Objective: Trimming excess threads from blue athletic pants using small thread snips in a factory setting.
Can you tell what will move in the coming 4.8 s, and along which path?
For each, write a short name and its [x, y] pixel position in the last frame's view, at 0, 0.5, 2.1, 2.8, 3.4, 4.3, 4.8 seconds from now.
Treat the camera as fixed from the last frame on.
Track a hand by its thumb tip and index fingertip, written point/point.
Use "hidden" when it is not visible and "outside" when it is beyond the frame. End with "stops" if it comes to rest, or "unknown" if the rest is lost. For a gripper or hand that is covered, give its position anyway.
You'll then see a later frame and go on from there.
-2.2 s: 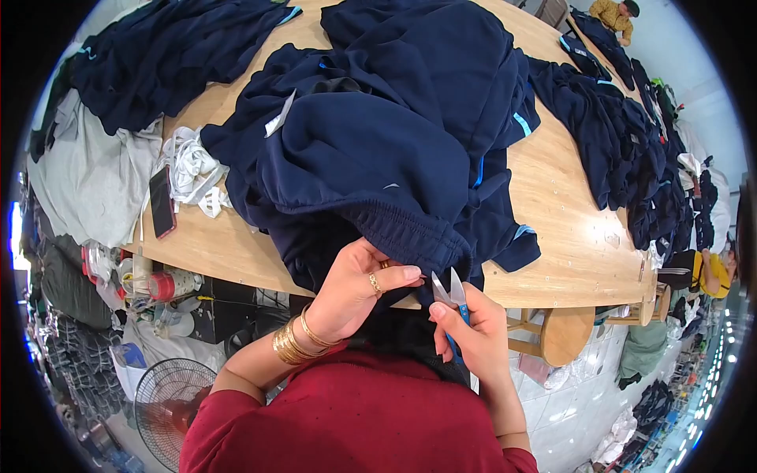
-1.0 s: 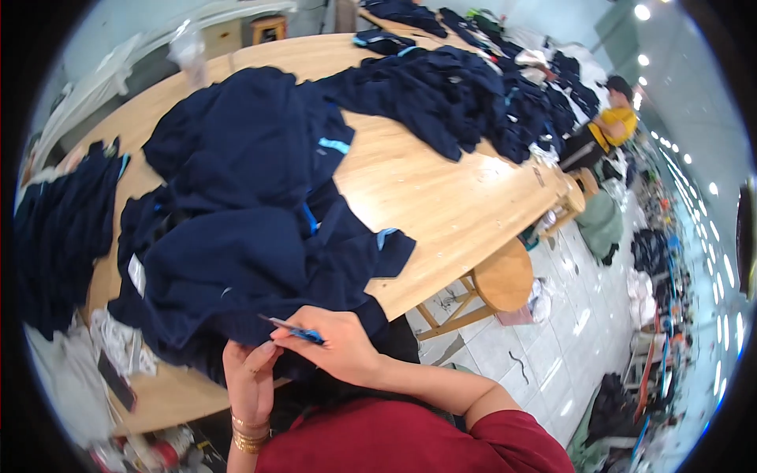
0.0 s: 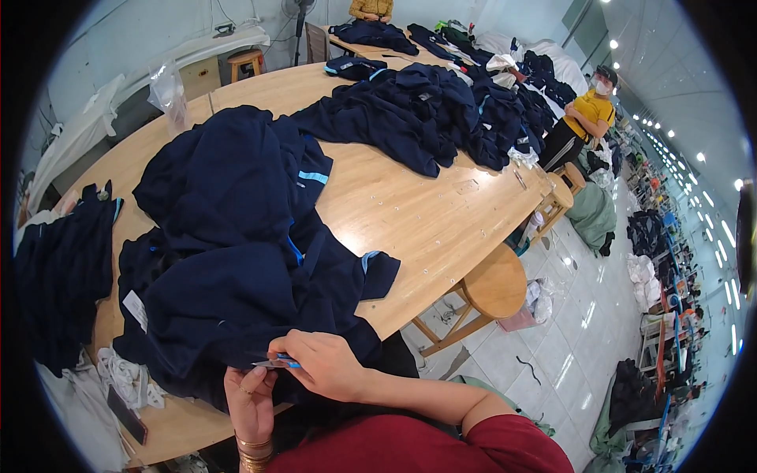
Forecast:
blue thread snips: [282, 363] [288, 367] [317, 354] [324, 349] [333, 305] [337, 327] [320, 363]
navy athletic pants: [225, 293] [219, 291] [207, 309] [201, 314] stops
left hand: [259, 369]/[250, 352] [261, 369]/[251, 351] [271, 365]/[262, 345] stops
right hand: [282, 361]/[277, 349] [279, 370]/[261, 349] [306, 364]/[311, 348] [296, 357]/[295, 341] [315, 318]/[316, 320] [308, 334]/[309, 326] [302, 373]/[309, 378]

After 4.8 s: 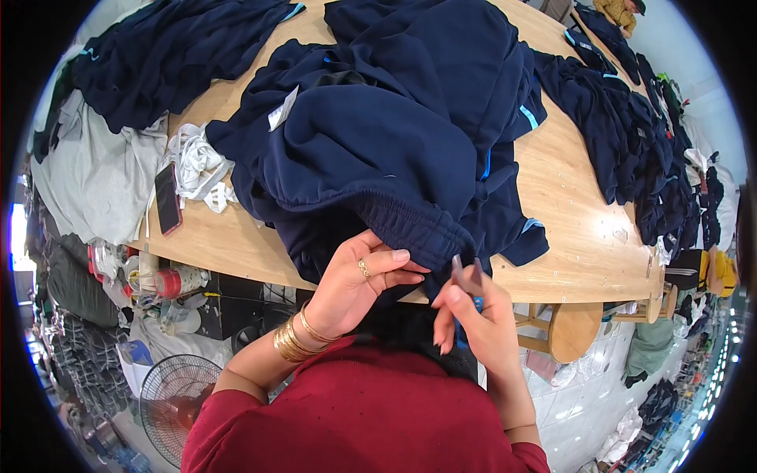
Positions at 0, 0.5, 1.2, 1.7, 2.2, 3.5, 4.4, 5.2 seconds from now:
blue thread snips: [470, 296] [452, 314] [470, 276] [472, 280] [469, 286] [498, 272] [483, 280] [441, 262]
navy athletic pants: [373, 156] [373, 156] [374, 156] [372, 156] [376, 155] [376, 154] [371, 153] [420, 153]
right hand: [444, 292]/[441, 300] [449, 283]/[427, 317] [441, 265]/[448, 262] [459, 280]/[470, 269] [444, 284]/[465, 274] [458, 260]/[464, 254] [452, 261]/[463, 254] [421, 258]/[436, 241]

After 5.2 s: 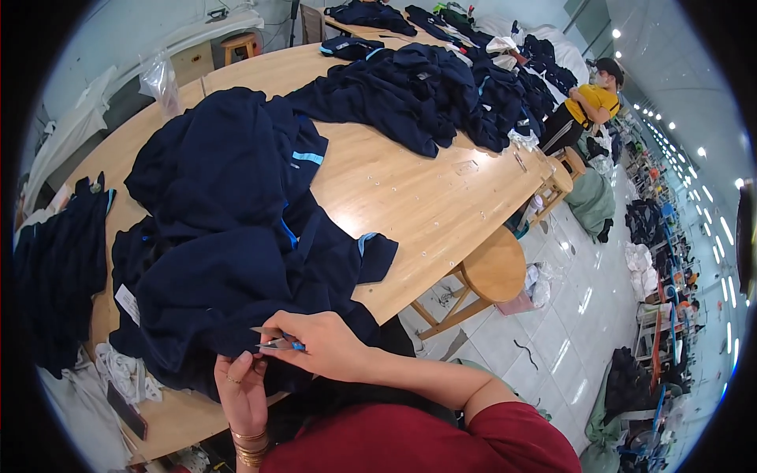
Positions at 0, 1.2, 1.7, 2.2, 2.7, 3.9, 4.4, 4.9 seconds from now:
blue thread snips: [285, 343] [280, 353] [278, 355] [278, 359] [279, 360] [285, 361] [284, 361] [303, 356]
left hand: [243, 357]/[237, 340] [244, 358]/[240, 342] [242, 357]/[239, 341] [245, 355]/[240, 343] [247, 354]/[241, 345] [249, 356]/[244, 339] [249, 355]/[243, 338] [255, 354]/[251, 332]
right hand: [269, 352]/[270, 332] [271, 361]/[267, 341] [272, 363]/[268, 344] [271, 364]/[269, 348] [273, 364]/[271, 351] [280, 366]/[275, 350] [279, 365]/[275, 351] [286, 357]/[281, 344]

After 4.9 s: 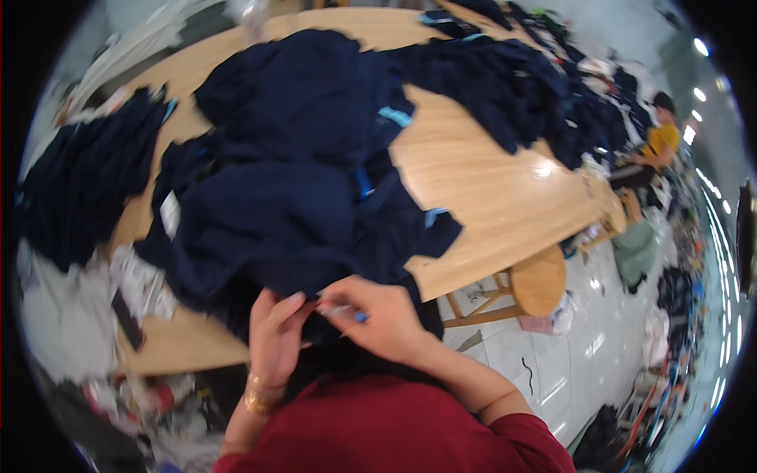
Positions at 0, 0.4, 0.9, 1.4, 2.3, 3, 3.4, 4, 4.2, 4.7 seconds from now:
blue thread snips: [347, 312] [377, 291] [372, 308] [369, 301] hidden [415, 234] [411, 230] [519, 212] [514, 200] [398, 122]
navy athletic pants: [270, 219] [249, 228] [243, 232] [250, 222] [233, 248] [255, 243] [255, 236] [250, 237] [245, 229] [273, 218]
left hand: [295, 298]/[296, 274] [286, 299]/[290, 274] [293, 299]/[298, 278] [294, 290]/[298, 270] [308, 291]/[294, 279] [243, 314]/[238, 313] [240, 306]/[236, 308] [183, 252]/[168, 240] [161, 232]/[154, 220] [155, 205]/[159, 190]
right hand: [328, 309]/[327, 294] [339, 298]/[343, 262] [335, 295]/[333, 283] [334, 290]/[330, 278] [344, 250]/[337, 237] [384, 247]/[387, 242] [381, 247]/[383, 241] [471, 200]/[482, 180] [476, 188]/[488, 171] [374, 125]/[381, 117]

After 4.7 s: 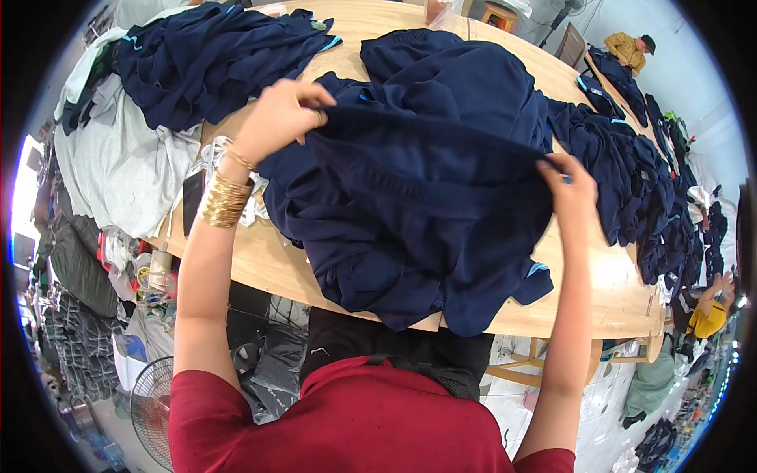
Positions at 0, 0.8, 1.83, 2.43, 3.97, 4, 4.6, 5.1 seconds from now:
blue thread snips: [564, 176] [497, 210] [616, 203] [690, 155] [465, 294] [457, 284] [440, 233] [456, 273]
navy athletic pants: [432, 195] [393, 205] [423, 198] [474, 152] [379, 169] stops
left hand: [317, 116]/[327, 105] [274, 156]/[278, 157] [289, 141]/[268, 146] [260, 12]/[208, 34] [275, 237]/[277, 220] [284, 234]/[287, 215] [279, 238]/[284, 204] [358, 233]/[377, 236]
right hand: [547, 168]/[552, 164] [489, 201]/[490, 196] [579, 200]/[603, 205] [653, 136]/[681, 153] [462, 281]/[460, 263] [454, 272]/[452, 253] [428, 233]/[439, 208] [442, 260]/[444, 239]

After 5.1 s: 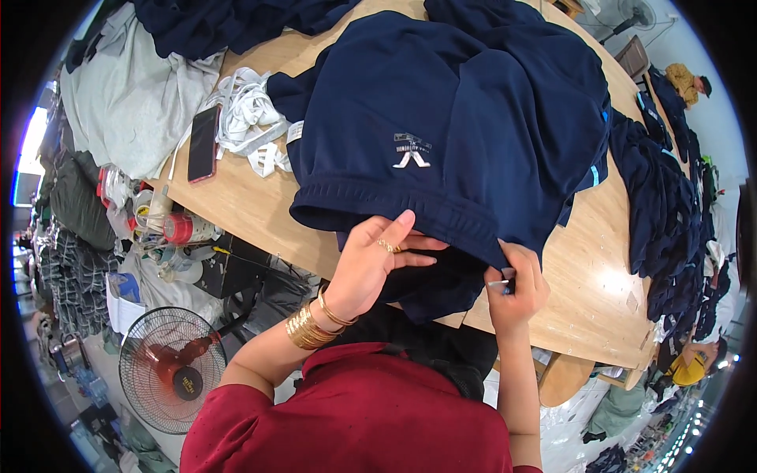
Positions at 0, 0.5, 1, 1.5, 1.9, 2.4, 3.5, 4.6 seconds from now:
blue thread snips: [504, 281] [526, 289] [555, 314] [553, 323] [551, 323] [548, 329] [583, 211] [537, 247]
navy athletic pants: [444, 136] [445, 146] [445, 149] [449, 155] [451, 155] [454, 158] [465, 180] [450, 202]
left hand: [411, 218]/[429, 223] [406, 227]/[428, 248] [375, 226]/[387, 239] [367, 230]/[387, 241] [369, 232]/[386, 250] [359, 222]/[364, 243] [411, 299]/[412, 285] [294, 193]/[277, 157]
right hand: [491, 262]/[501, 241] [526, 282]/[527, 254] [548, 310]/[555, 280] [549, 317]/[557, 292] [547, 319]/[556, 294] [546, 323]/[556, 299] [575, 210]/[581, 192] [525, 237]/[527, 241]

